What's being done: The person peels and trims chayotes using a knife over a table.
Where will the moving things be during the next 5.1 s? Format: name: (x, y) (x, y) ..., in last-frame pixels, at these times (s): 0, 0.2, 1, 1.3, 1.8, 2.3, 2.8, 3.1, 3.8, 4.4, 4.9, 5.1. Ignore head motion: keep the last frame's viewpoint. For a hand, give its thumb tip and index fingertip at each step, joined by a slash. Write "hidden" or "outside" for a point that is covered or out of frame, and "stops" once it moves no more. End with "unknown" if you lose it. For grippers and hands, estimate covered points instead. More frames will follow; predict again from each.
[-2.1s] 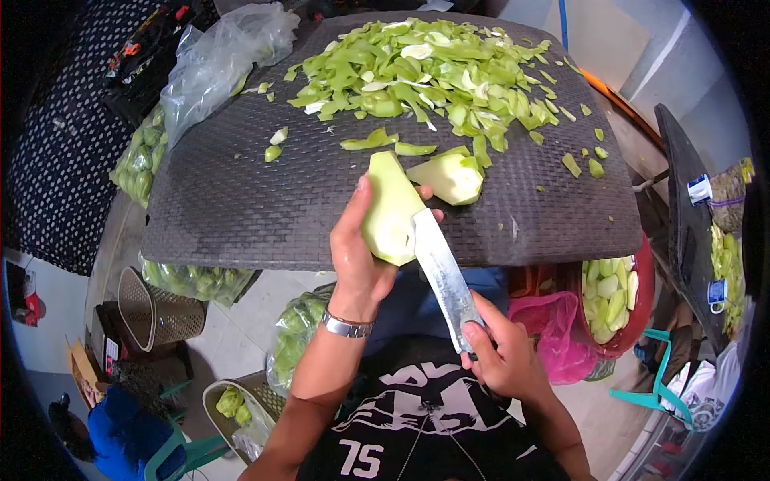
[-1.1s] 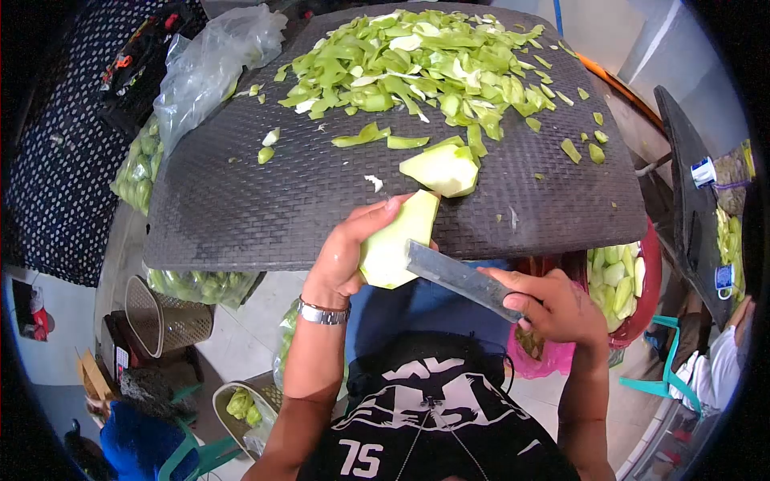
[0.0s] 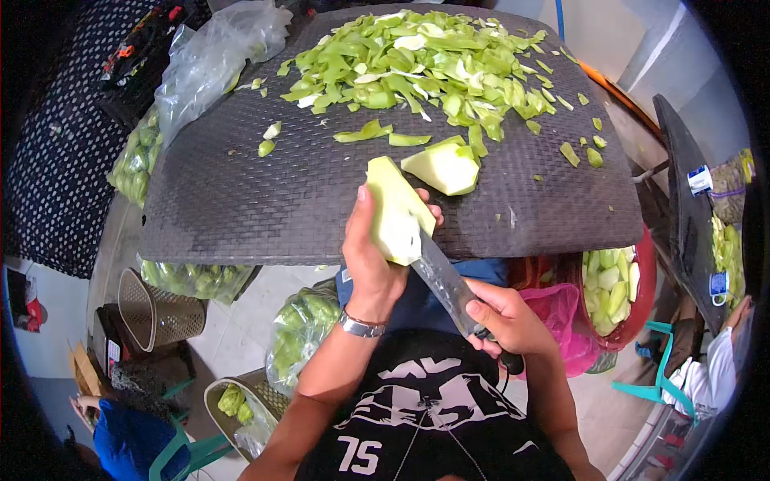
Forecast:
kitchen knife with black handle: (458, 298) (463, 303) (447, 277) (448, 281) (440, 267) (428, 245) (433, 189) (414, 258) (418, 265) (418, 240) (425, 201) (394, 255)
peeled chayote half: (396, 212) (408, 222) (368, 195) (366, 194) (370, 211) (359, 212) (356, 177) (339, 179) (338, 201) (357, 215) (346, 183) (345, 186)
left hand: (362, 183)/(404, 175) (381, 181)/(423, 188) (312, 169)/(375, 159) (307, 169)/(370, 156) (305, 198)/(367, 171) (325, 206)/(347, 175) (315, 151)/(348, 143) (289, 160)/(342, 141) (279, 197)/(335, 158) (320, 204)/(332, 173) (328, 172)/(347, 152) (300, 169)/(339, 151)
right hand: (469, 306)/(448, 282) (474, 308)/(453, 290) (459, 304)/(487, 297) (459, 305)/(490, 298) (444, 295)/(474, 283) (436, 276)/(462, 274) (453, 190)/(435, 240) (430, 279)/(453, 288) (430, 290)/(462, 291) (432, 260)/(438, 274) (453, 236)/(453, 257) (403, 275)/(432, 261)

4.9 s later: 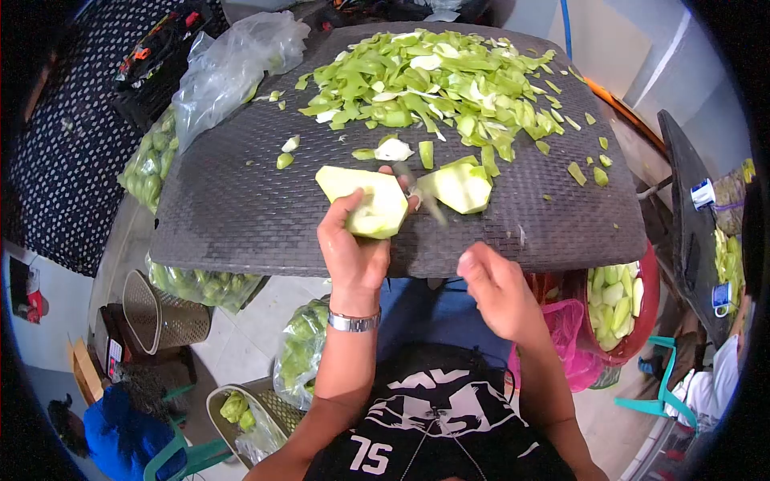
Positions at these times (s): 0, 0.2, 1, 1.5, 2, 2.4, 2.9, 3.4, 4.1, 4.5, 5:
kitchen knife with black handle: (442, 219) (411, 269) (389, 246) (448, 195) (491, 157) (460, 276) (455, 283) (452, 269) (437, 251) (436, 235) (508, 126)
peeled chayote half: (367, 200) (368, 203) (385, 216) (387, 225) (380, 216) (377, 209) (398, 208) (397, 185) (379, 182) (374, 177) (367, 184)
left hand: (351, 188)/(368, 169) (324, 184)/(363, 169) (352, 211)/(371, 193) (359, 211)/(382, 186) (338, 198)/(386, 183) (332, 191)/(373, 174) (365, 185)/(410, 179) (370, 159)/(408, 162) (343, 155)/(377, 148) (349, 153)/(365, 149) (345, 168)/(361, 156)
right hand: (468, 252)/(466, 272) (420, 289)/(447, 276) (399, 277)/(434, 202) (463, 154)/(465, 168) (496, 146)/(494, 167) (473, 299)/(464, 306) (463, 305)/(454, 310) (464, 279)/(449, 296) (467, 293)/(467, 277) (467, 275)/(469, 265) (508, 142)/(507, 144)

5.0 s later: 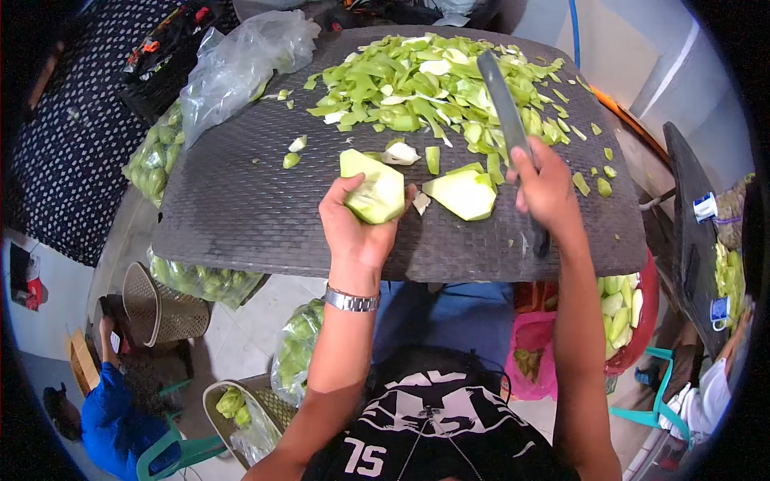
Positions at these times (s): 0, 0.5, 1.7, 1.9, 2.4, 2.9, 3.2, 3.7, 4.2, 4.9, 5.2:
kitchen knife with black handle: (515, 135) (526, 109) (490, 164) (486, 173) (519, 153) (418, 255) (403, 252) (427, 207) (469, 210) (452, 257) (445, 271)
peeled chayote half: (373, 188) (469, 317) hidden hidden hidden hidden hidden hidden hidden hidden hidden
peeled chayote half: (464, 194) (464, 194) (467, 193) (459, 181) (398, 193) (402, 214) (406, 219) (394, 216) (369, 204) (399, 203) (405, 197)
left hand: (352, 171)/(368, 159) (469, 331)/(489, 295) (459, 222)/(434, 231) (461, 187)/(432, 200) (371, 179)/(413, 161) (386, 194)/(404, 186) (390, 201)/(410, 194) (385, 191)/(395, 186) (343, 184)/(386, 170) (372, 183)/(407, 171) (370, 177)/(418, 165)
right hand: (514, 151)/(514, 152) (527, 115)/(524, 114) (467, 190)/(495, 177) (460, 190)/(478, 180) (494, 160)/(518, 153) (410, 286)/(448, 209) (404, 278)/(442, 203) (438, 203)/(432, 216) (467, 211)/(461, 222) (449, 276)/(455, 277) (440, 288)/(446, 288)

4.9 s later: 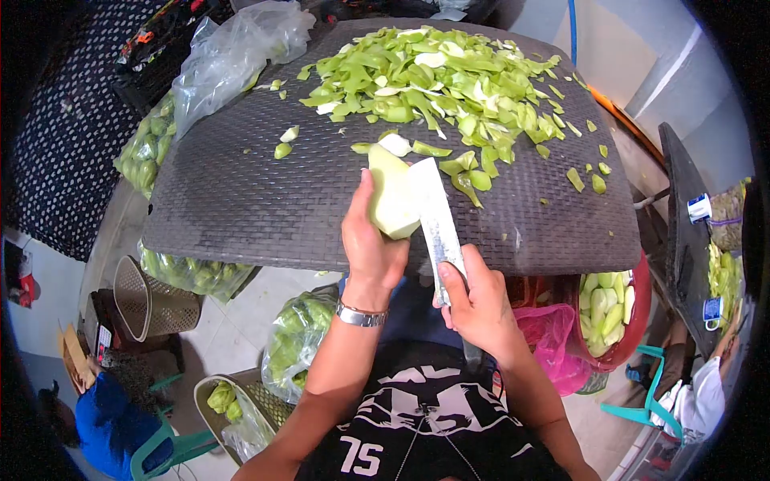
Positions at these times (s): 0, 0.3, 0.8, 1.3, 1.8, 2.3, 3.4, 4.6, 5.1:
kitchen knife with black handle: (445, 250) (438, 264) (453, 274) (449, 283) (437, 255) (424, 272) (422, 263) (416, 219) (526, 141)
peeled chayote half: (392, 192) (397, 187) (399, 188) (383, 197) (365, 194) (378, 196) (380, 210) (376, 184) (371, 184)
left hand: (364, 173)/(401, 161) (362, 167)/(412, 156) (361, 160)/(412, 148) (346, 178)/(394, 156) (323, 165)/(376, 155) (329, 165)/(385, 163) (328, 179)/(387, 173) (348, 166)/(379, 156) (372, 192)/(373, 166)
right hand: (442, 269)/(448, 270) (432, 281)/(439, 282) (460, 296)/(461, 297) (458, 298)/(436, 287) (447, 293)/(451, 247) (431, 297)/(452, 295) (428, 285)/(444, 283) (424, 228)/(427, 274) (515, 145)/(505, 156)

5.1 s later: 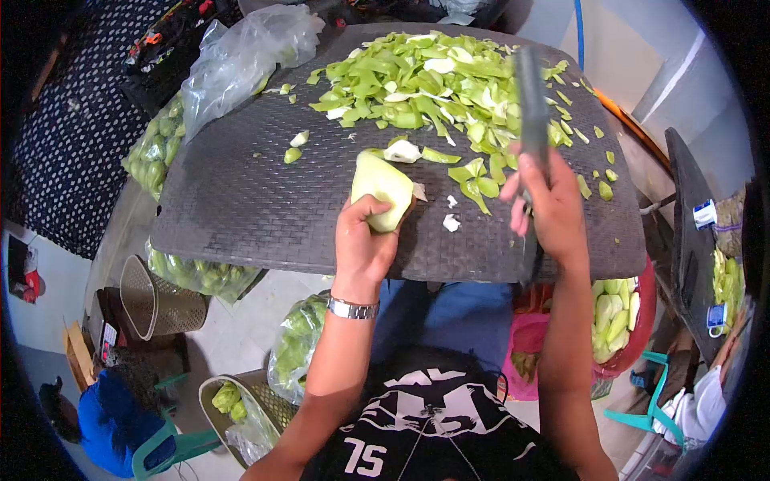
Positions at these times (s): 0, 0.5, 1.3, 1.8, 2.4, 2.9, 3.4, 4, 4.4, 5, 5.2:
kitchen knife with black handle: (534, 150) (532, 199) (542, 211) (536, 213) (538, 210) (539, 211) (539, 213) (542, 211) (539, 189) (584, 188) (638, 254)
peeled chayote half: (381, 191) (414, 225) (446, 322) hidden hidden hidden hidden hidden hidden hidden hidden
whole green chayote: hidden hidden hidden hidden hidden hidden hidden hidden (353, 299) (427, 270) (429, 273)
left hand: (382, 199)/(383, 173) (408, 219)/(418, 200) (447, 325)/(446, 299) (568, 327)/(576, 319) (328, 334)/(333, 349) (335, 378)/(334, 379) (339, 382)/(335, 377) (332, 400)/(319, 387) (380, 339)/(380, 298) (446, 280)/(441, 260) (449, 283)/(444, 266)
right hand: (524, 155)/(513, 164) (530, 179)/(521, 180) (537, 203)/(529, 202) (528, 207)/(524, 208) (529, 203)/(525, 204) (532, 202)/(529, 204) (531, 202)/(529, 204) (533, 205)/(531, 204) (540, 184)/(524, 185) (562, 193)/(540, 201) (581, 240)/(558, 253)

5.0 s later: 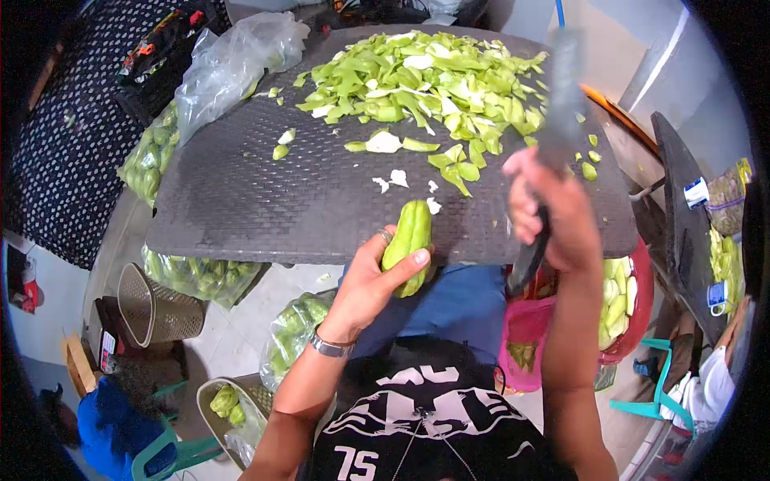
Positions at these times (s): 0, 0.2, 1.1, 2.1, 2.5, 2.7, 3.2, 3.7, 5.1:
kitchen knife with black handle: (552, 150) (615, 208) (410, 278) (455, 171) (461, 131) (462, 193) (426, 236) (417, 262) (405, 239)
whole green chayote: (408, 247) (408, 249) (431, 243) (433, 259) (382, 233) (401, 221) (417, 236) (424, 227) (408, 210)
left hand: (425, 254)/(422, 238) (428, 255)/(424, 242) (445, 259)/(426, 240) (443, 252)/(430, 242) (392, 209)/(396, 218) (388, 200)/(396, 201) (433, 277)/(420, 231) (432, 271)/(404, 225) (435, 241)/(415, 209)
right hand: (529, 155)/(511, 169) (554, 198)/(533, 216) (415, 308)/(453, 216) (466, 177)/(463, 185) (463, 147)/(467, 177) (436, 245)/(442, 240) (428, 274)/(464, 202) (423, 291)/(457, 224) (422, 260)/(458, 217)

